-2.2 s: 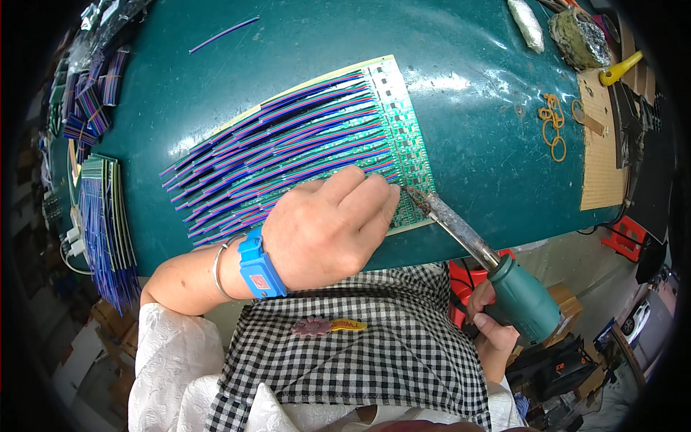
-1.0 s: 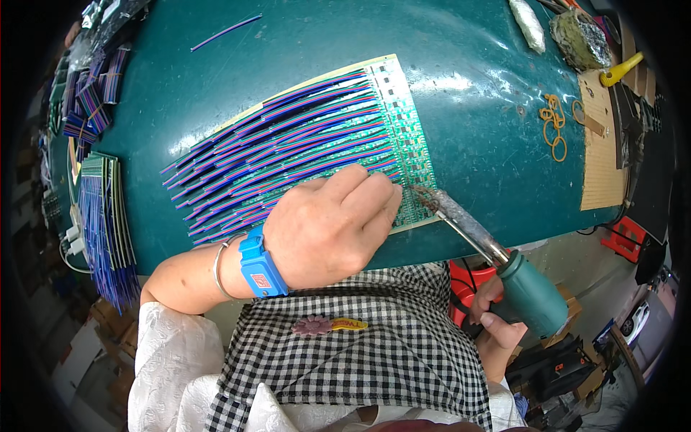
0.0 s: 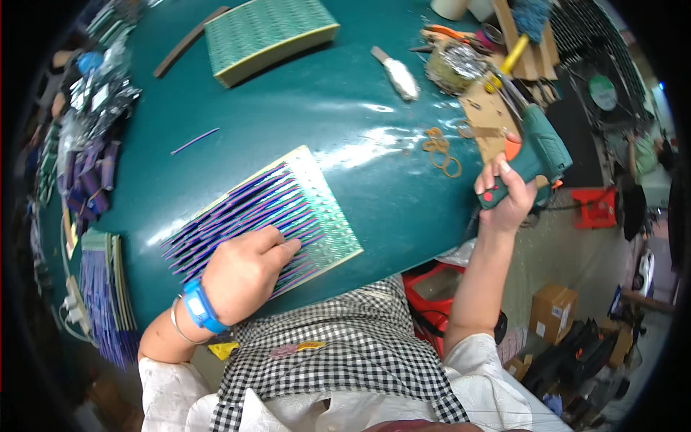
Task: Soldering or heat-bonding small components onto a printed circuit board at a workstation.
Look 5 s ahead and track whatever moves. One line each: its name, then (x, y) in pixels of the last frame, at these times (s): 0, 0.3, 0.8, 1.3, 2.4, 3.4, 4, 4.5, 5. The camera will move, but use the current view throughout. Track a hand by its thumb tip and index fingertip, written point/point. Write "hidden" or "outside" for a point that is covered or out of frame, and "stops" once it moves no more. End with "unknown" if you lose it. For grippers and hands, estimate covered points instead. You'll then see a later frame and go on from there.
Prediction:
green soldering gun: (537, 135) (538, 161) (497, 221) (452, 285) (448, 283) (446, 281) (452, 280) (443, 286) (458, 277)
single purple ribbon wire: (194, 140) (194, 140) (228, 140) hidden hidden hidden hidden hidden hidden
left hand: (281, 259)/(295, 247) (202, 163)/(202, 158) (224, 148)/(226, 139) (308, 260)/(324, 241) (309, 269)/(326, 241) (308, 270)/(325, 242) (310, 272)/(326, 242) stops
right hand: (506, 161)/(511, 132) (502, 195)/(511, 163) (462, 279)/(471, 232) (435, 333)/(432, 290) (432, 330)/(429, 295) (431, 328)/(430, 297) (434, 326)/(435, 298) (429, 326)/(429, 308) (443, 328)/(439, 288)

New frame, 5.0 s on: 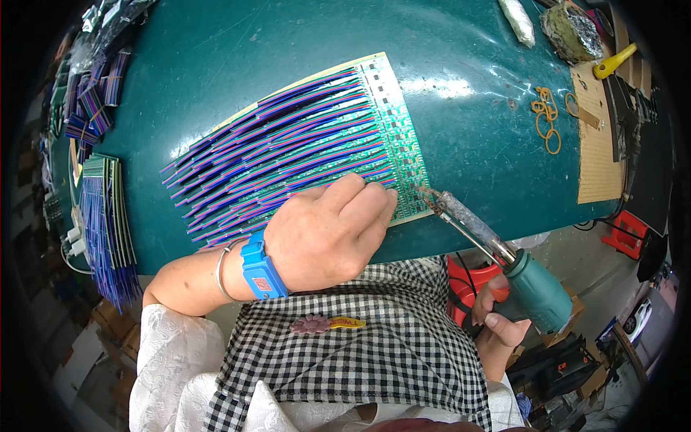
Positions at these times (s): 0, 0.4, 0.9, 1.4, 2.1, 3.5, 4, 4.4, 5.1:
green soldering gun: (520, 268) (511, 267) (534, 262) (658, 170) (615, 164) (615, 170) (615, 169) (618, 175) (560, 163)
bundle of purple ribbon wires: hidden hidden hidden hidden (90, 103) (226, 43) (244, 47) (267, 27) (408, 170)
tan rubber band: hidden hidden hidden hidden hidden (260, 52) (259, 47) (268, 29) (385, 144)
left hand: (355, 231)/(391, 194) (357, 230)/(389, 193) (359, 229)/(392, 193) (341, 221)/(371, 199) (110, 93)/(79, 95) (211, 33)/(226, 1) (254, 61)/(226, 8) (277, 51)/(263, 24) (375, 174)/(422, 172)
right hand: (489, 321)/(496, 273) (481, 320)/(487, 271) (496, 320)/(503, 263) (631, 189)/(632, 150) (576, 187)/(583, 149) (574, 197)/(584, 155) (574, 196)/(584, 155) (573, 199)/(588, 158) (462, 215)/(510, 162)

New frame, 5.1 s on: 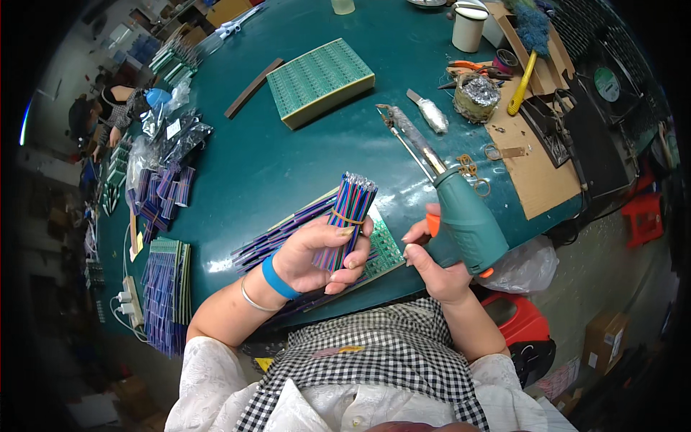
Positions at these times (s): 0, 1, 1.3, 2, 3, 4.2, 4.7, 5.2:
green soldering gun: (456, 197) (404, 218) (493, 188) (540, 156) (523, 207) (484, 304) (488, 297) (482, 297)
bundle of purple ribbon wires: (347, 219) (379, 246) (399, 253) (281, 165) (274, 171) stops
single purple ribbon wire: hidden hidden hidden hidden (297, 195) (376, 261) stops
left hand: (342, 227)/(369, 228) (401, 279)/(409, 247) (391, 294)/(411, 262) (300, 198)/(275, 142) (291, 195)/(285, 193) (363, 280)/(379, 265) stops
right hand: (406, 249)/(421, 211) (397, 252)/(423, 213) (464, 212)/(477, 206) (508, 180)/(514, 174) (486, 243)/(506, 212) (465, 350)/(464, 318) (466, 343)/(473, 319) (465, 340)/(469, 314)

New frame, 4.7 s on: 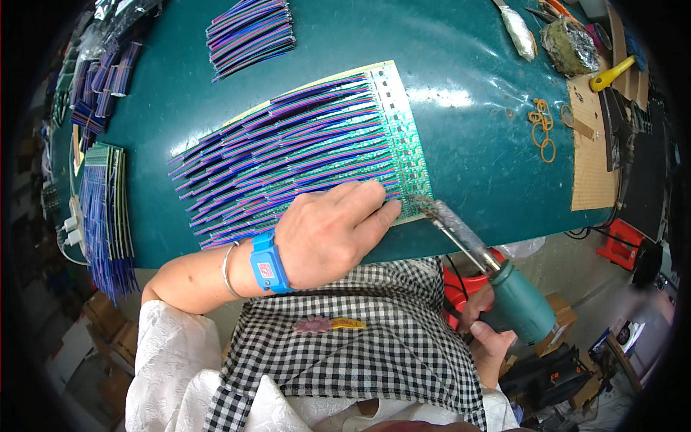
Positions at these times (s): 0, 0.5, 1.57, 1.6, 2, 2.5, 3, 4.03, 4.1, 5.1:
green soldering gun: (506, 281) (501, 280) (502, 284) (505, 282) (508, 283) (504, 284) (512, 284) (524, 278) (525, 278) (527, 267)
left hand: (367, 223)/(394, 206) (369, 223)/(396, 206) (362, 225)/(393, 206) (363, 226)/(393, 206) (365, 228)/(394, 207) (366, 223)/(394, 208) (365, 229)/(392, 209) (364, 229)/(394, 209) (362, 230)/(394, 209) (276, 74)/(267, 66)
right hand: (469, 328)/(480, 298) (469, 326)/(478, 291) (468, 328)/(482, 300) (469, 329)/(482, 301) (474, 330)/(484, 283) (468, 329)/(480, 300) (478, 331)/(485, 290) (485, 330)/(498, 280) (487, 331)/(500, 279) (489, 317)/(503, 268)

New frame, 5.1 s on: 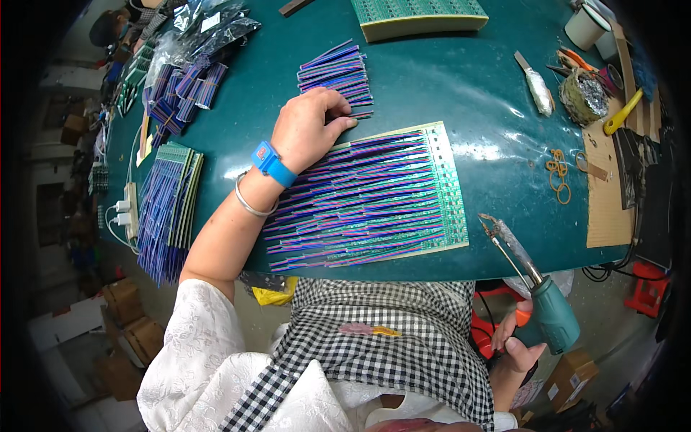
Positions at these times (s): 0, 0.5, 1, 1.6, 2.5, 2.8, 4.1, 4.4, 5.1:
green soldering gun: (544, 296) (545, 293) (541, 303) (536, 315) (517, 312) (530, 313) (518, 317) (530, 314) (518, 319)
single purple ribbon wire: (358, 114) (351, 99) (409, 189) (430, 236) (434, 236) hidden hidden hidden hidden
left hand: (351, 121)/(344, 112) (344, 100)/(336, 94) (399, 181)/(403, 181) (412, 256)/(438, 242) (408, 259)/(437, 242) (409, 258)/(437, 241) (409, 265)/(438, 243) stops
right hand: (508, 340)/(524, 298) (509, 338)/(524, 295) (506, 348)/(520, 304) (500, 359)/(515, 316) (486, 351)/(496, 321) (497, 354)/(507, 320) (490, 351)/(498, 329) (499, 354)/(507, 321) (489, 353)/(496, 336)

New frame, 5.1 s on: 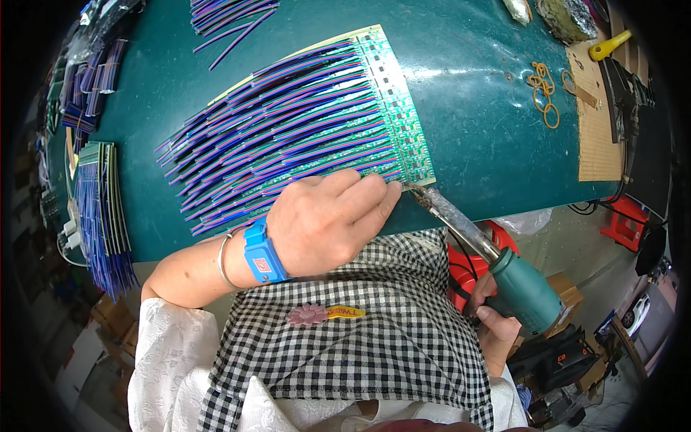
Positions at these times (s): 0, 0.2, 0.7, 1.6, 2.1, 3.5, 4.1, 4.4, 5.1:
green soldering gun: (507, 268) (525, 264) (507, 266) (522, 263) (525, 264) (623, 208) (648, 130) (602, 125) (548, 92)
circuit board panel with ribbon wires: (303, 129) (303, 129) (303, 129) (303, 129) (303, 129) (296, 144) (297, 139) (294, 185) (272, 212)
left hand: (359, 220)/(397, 187) (360, 220)/(396, 184) (362, 220)/(395, 185) (361, 221)/(395, 187) (362, 220)/(396, 186) (281, 66)/(266, 52) (307, 71)/(274, 66) (328, 112)/(298, 104) (277, 140)/(259, 125)
right hand: (477, 311)/(482, 289) (489, 314)/(497, 272) (475, 311)/(483, 270) (488, 320)/(493, 269) (491, 318)/(499, 266) (580, 256)/(594, 196) (616, 138)/(622, 108) (562, 170)/(567, 117) (517, 162)/(505, 96)

